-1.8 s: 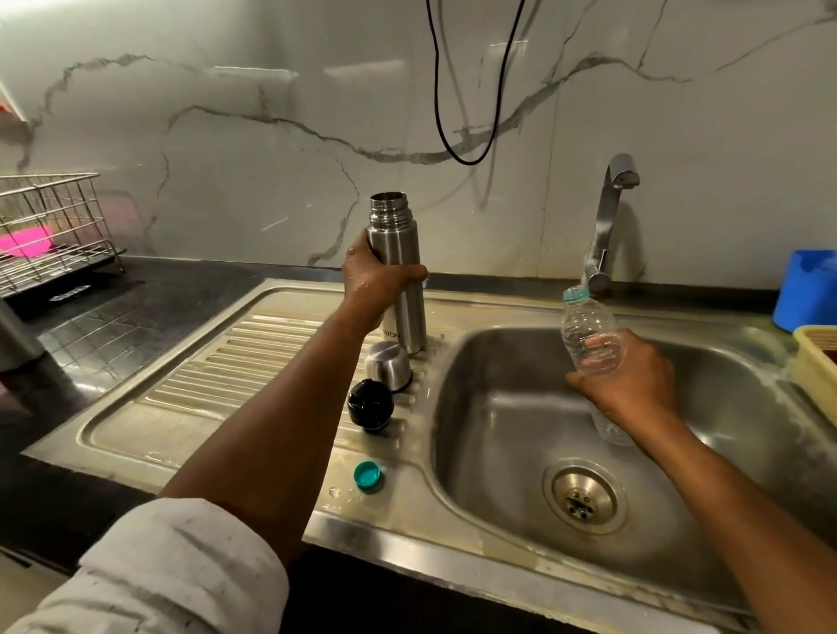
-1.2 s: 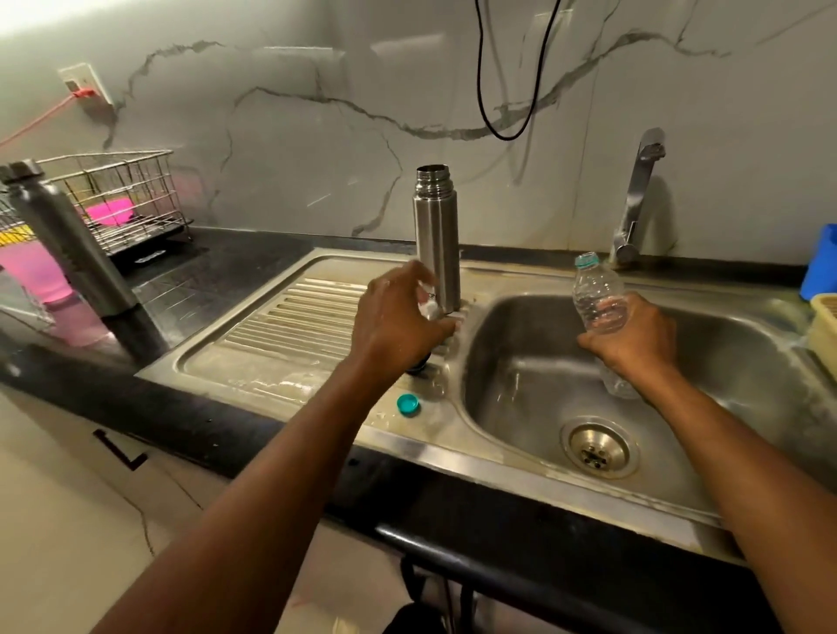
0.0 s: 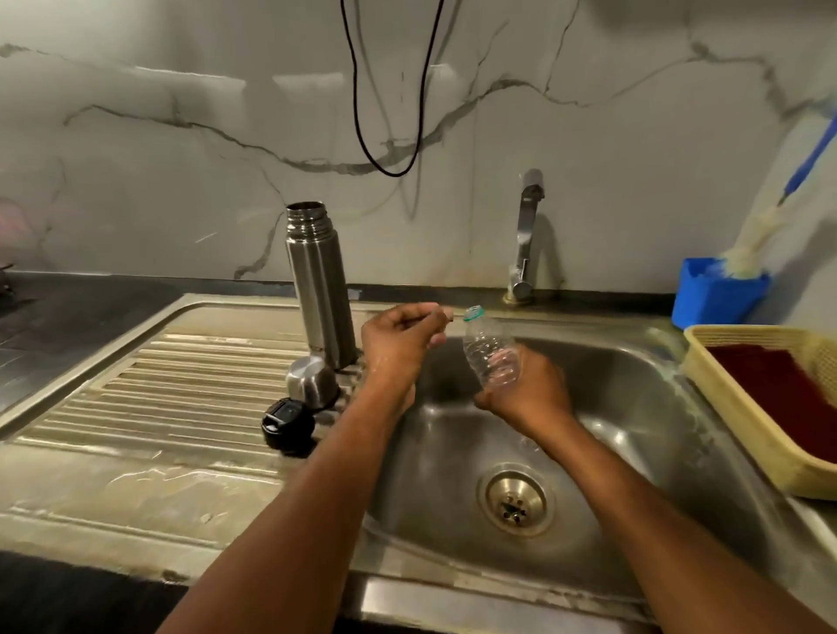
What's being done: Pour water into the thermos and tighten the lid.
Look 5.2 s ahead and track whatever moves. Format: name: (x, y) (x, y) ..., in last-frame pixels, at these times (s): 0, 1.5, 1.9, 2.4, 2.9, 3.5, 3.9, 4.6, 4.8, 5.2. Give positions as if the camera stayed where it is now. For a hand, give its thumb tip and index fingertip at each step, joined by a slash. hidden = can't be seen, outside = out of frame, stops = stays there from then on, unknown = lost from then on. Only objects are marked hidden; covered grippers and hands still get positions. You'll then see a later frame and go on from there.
clear plastic water bottle: (500, 373) (495, 370) (495, 368) (489, 368) (490, 369) (478, 373) (456, 359) (421, 247) stops
small teal bottle cap: (452, 315) (462, 313) (463, 310) (463, 312) (463, 313) (442, 302) (427, 294) (421, 193) stops
left hand: (445, 314)/(437, 310) (449, 317)/(449, 307) (454, 319)/(455, 307) (461, 311)/(454, 316) (455, 313)/(460, 322) (450, 306)/(452, 319) (450, 310)/(444, 307) (412, 336)/(413, 305) stops
right hand: (472, 400)/(493, 360) (467, 394)/(494, 357) (474, 391)/(502, 350) (460, 394)/(488, 355) (464, 401)/(487, 369) (456, 405)/(466, 363) (447, 386)/(469, 338) (414, 261)/(438, 238) (412, 259)/(438, 236) (415, 270)/(450, 240)

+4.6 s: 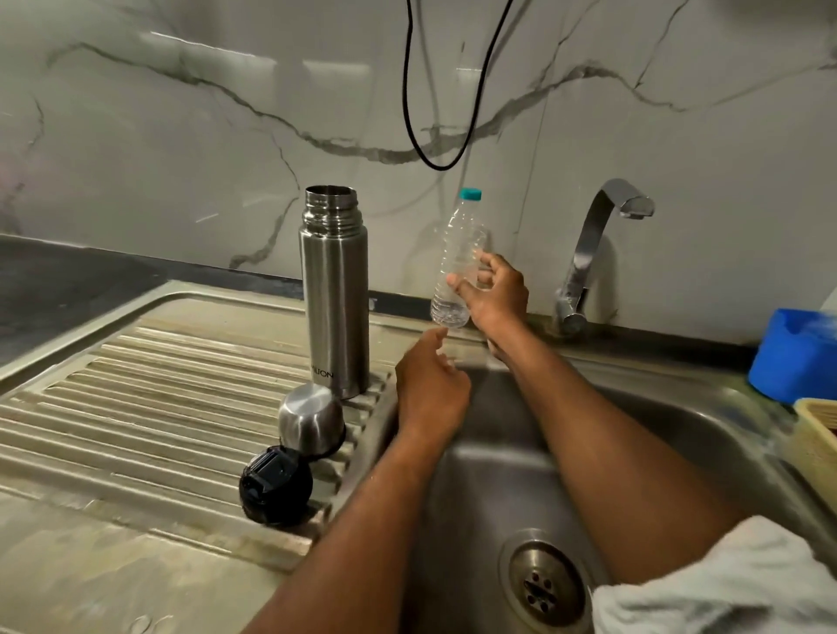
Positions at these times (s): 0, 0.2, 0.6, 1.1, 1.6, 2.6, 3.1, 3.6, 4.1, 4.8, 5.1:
stainless steel thermos body: (336, 294) (336, 294) (336, 294) (336, 294) (336, 294) (343, 299) (349, 302) (356, 306) stops
clear plastic water bottle: (460, 259) (461, 257) (459, 256) (406, 253) stops
black thermos stopper: (276, 486) (276, 486) (276, 486) (276, 486) (277, 481) (447, 281) (347, 168) (349, 199) stops
left hand: (440, 367)/(443, 328) (443, 367)/(444, 330) (444, 367)/(445, 331) (464, 332)/(463, 293) (275, 329)/(267, 303) (365, 330)/(336, 287) (357, 333)/(344, 290) (358, 340)/(353, 299) stops
right hand: (449, 275)/(479, 250) (446, 272)/(478, 248) (448, 285)/(491, 254) (489, 340)/(501, 324) (202, 533)/(280, 445) (415, 293)/(442, 241) (341, 185)/(327, 135) (333, 208)/(326, 154) (307, 202)/(337, 175) (281, 219)/(358, 164) (315, 216)/(368, 152)

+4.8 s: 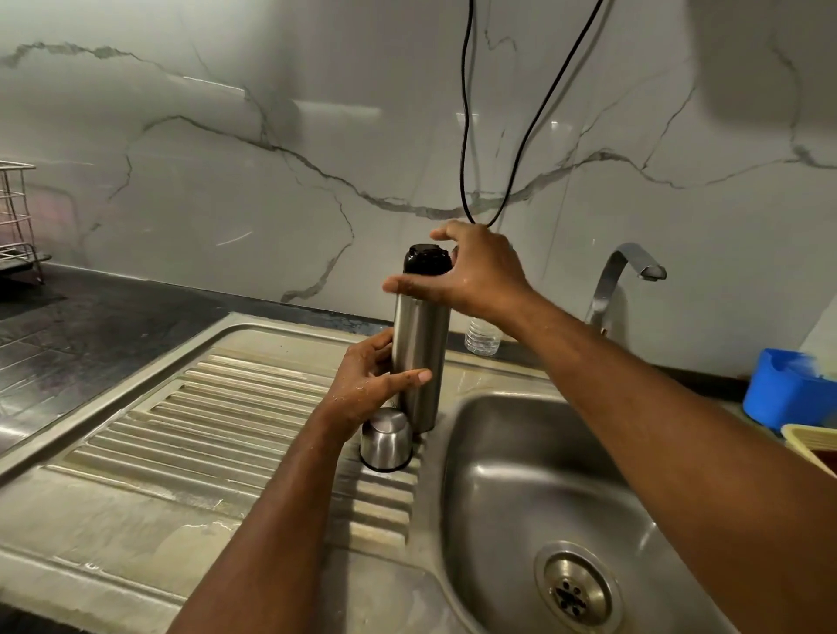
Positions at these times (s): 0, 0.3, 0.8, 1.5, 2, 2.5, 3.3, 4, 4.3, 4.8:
steel thermos cup lid: (386, 441) (386, 441) (386, 441) (386, 441) (386, 441) (386, 441) (379, 437) (486, 309) (428, 245) (424, 268)
left hand: (428, 373)/(417, 336) (429, 373)/(417, 335) (429, 377)/(415, 337) (432, 375)/(413, 334) (431, 379)/(415, 339) (435, 378)/(411, 333) (412, 372)/(399, 330) (455, 350)/(404, 273) (447, 346)/(401, 274) (445, 344)/(397, 277)
right hand: (385, 280)/(432, 233) (408, 277)/(441, 225) (401, 278)/(438, 250) (397, 272)/(432, 246) (415, 276)/(411, 245) (399, 267)/(423, 241) (370, 436)/(411, 410) (465, 321)/(511, 287) (418, 258)/(442, 206) (424, 288)/(417, 236)

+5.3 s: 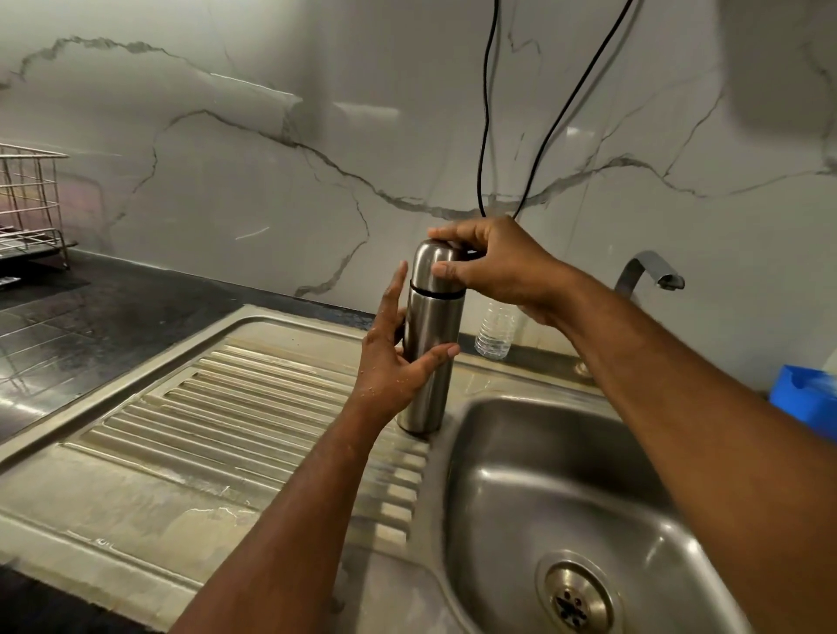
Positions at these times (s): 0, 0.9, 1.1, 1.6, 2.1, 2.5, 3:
left hand: (455, 345)/(403, 267) (452, 346)/(410, 274) (453, 346)/(406, 274) (456, 346)/(409, 266) (455, 347)/(406, 267) (449, 344)/(399, 275) (420, 409)/(412, 351)
right hand: (435, 274)/(436, 232) (415, 277)/(447, 247) (403, 269)/(456, 248) (412, 267)/(454, 235) (414, 271)/(446, 244) (399, 270)/(454, 248) (427, 372)/(444, 332)

